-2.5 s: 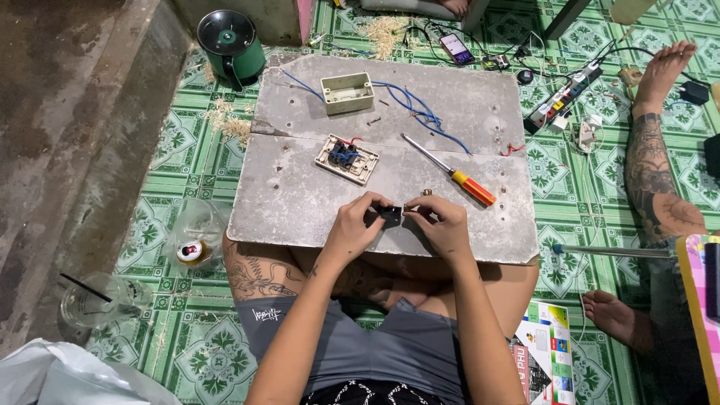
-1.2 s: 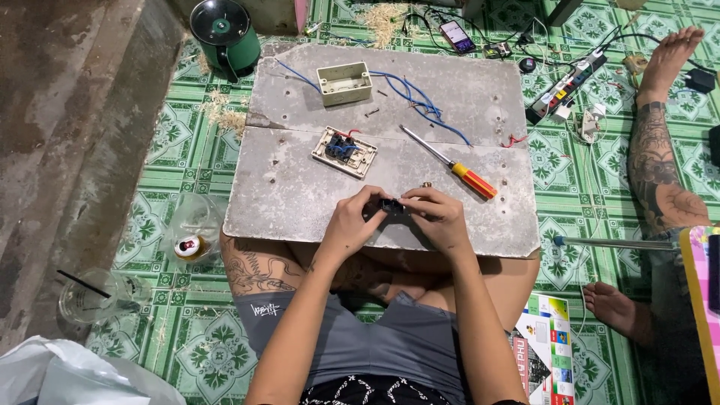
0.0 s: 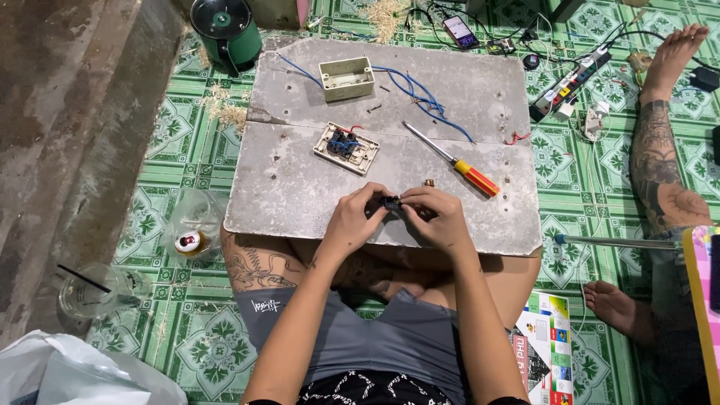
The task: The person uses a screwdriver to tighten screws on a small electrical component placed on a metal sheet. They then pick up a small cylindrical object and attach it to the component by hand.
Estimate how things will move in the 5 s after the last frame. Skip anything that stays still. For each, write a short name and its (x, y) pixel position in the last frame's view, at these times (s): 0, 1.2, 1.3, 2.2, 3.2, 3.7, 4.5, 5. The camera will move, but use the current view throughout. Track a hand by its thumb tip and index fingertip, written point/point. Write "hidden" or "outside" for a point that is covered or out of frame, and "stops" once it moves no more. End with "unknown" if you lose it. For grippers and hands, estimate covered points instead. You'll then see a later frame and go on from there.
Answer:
small brass terminal: (429, 182) (428, 184) (428, 183) (412, 188) stops
left hand: (387, 207)/(389, 194) (388, 211)/(390, 196) (390, 213)/(391, 195) (403, 202)/(403, 189) (416, 191)/(417, 181) stops
right hand: (402, 205)/(400, 204) (428, 189)/(427, 179) (422, 187)/(421, 179) (415, 191)/(415, 185) (423, 186)/(421, 184) (416, 186)/(416, 187) stops

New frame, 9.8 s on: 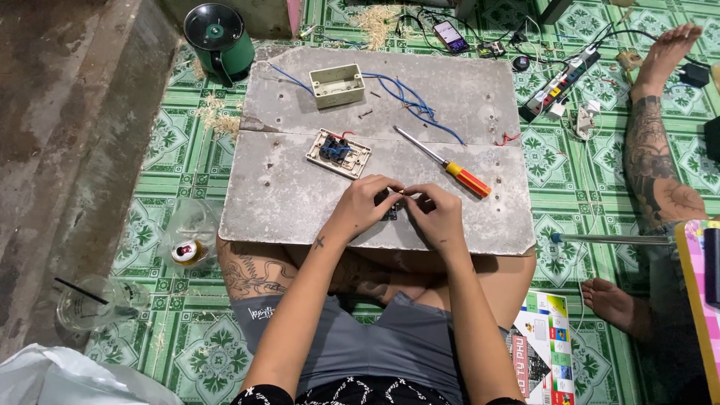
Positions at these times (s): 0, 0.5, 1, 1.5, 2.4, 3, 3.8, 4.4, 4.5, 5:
left hand: (400, 195)/(404, 188) (399, 195)/(403, 188) (399, 196)/(403, 189) (399, 195)/(403, 187) (389, 190)/(394, 183) (379, 216)/(396, 198) (383, 221)/(395, 196) (389, 217)/(392, 191) stops
right hand: (406, 195)/(405, 189) (403, 199)/(404, 182) (406, 196)/(403, 186) (412, 196)/(406, 186) (406, 196)/(402, 190) (408, 192)/(403, 186) (403, 195)/(401, 192) (400, 200)/(398, 196) (399, 202)/(397, 198) (396, 205)/(394, 200)

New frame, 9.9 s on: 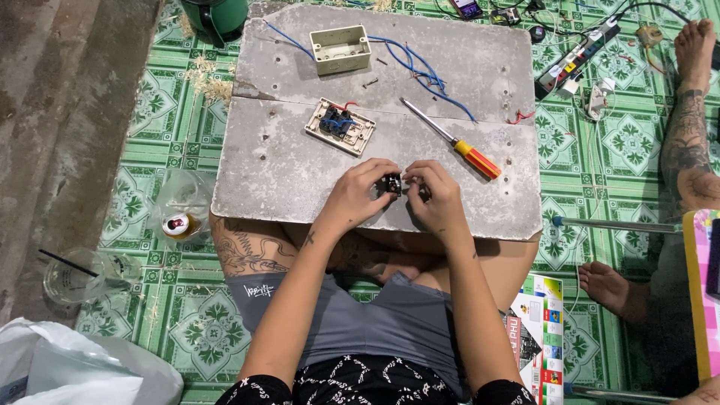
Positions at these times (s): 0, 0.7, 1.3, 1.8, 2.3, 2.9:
small black socket module: (390, 183) (394, 178) (409, 183) (406, 177) (402, 180) (429, 163)
left hand: (389, 196)/(400, 171) (395, 191)/(402, 162) (395, 192)/(404, 168) (394, 189)/(402, 170) (390, 189)/(400, 170) (356, 154)/(359, 135)
right hand: (413, 180)/(405, 179) (397, 191)/(401, 159) (396, 191)/(407, 162) (405, 183)/(410, 162) (394, 191)/(404, 165) (420, 167)/(435, 146)

